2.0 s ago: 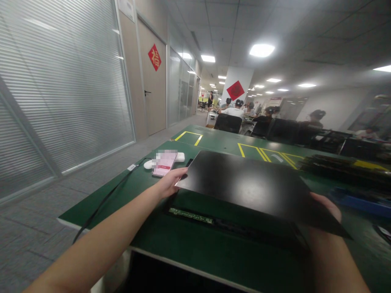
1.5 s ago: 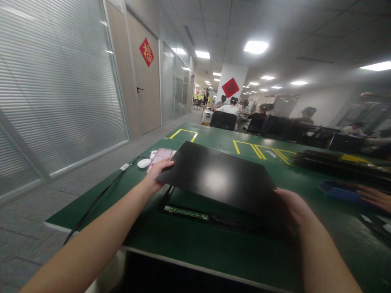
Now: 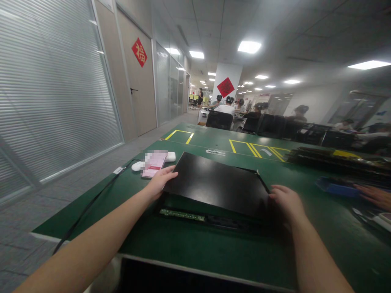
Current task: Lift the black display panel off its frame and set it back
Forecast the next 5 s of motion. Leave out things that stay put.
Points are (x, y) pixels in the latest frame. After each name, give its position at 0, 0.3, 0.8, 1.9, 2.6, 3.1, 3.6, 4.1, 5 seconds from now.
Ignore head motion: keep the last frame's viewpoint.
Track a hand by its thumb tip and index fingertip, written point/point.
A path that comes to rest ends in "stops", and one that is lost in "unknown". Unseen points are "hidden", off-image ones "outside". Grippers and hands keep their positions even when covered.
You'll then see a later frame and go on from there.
black display panel: (217, 183) (218, 183) (217, 184) (218, 184) (218, 184) (218, 185) (218, 184) (219, 187) (218, 191)

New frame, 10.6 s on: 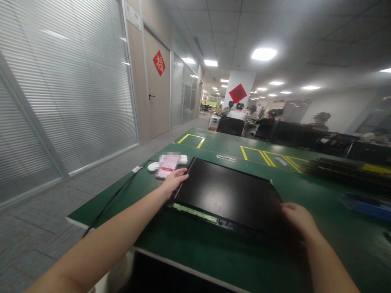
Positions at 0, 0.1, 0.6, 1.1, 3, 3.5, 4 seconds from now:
black display panel: (230, 193) (230, 192) (230, 192) (231, 190) hidden (302, 186) hidden
left hand: (189, 176)/(188, 169) (192, 178)/(187, 169) (194, 183)/(193, 171) (194, 180)/(195, 168) (194, 177)/(196, 174) (195, 191)/(196, 183) (194, 191)/(196, 185)

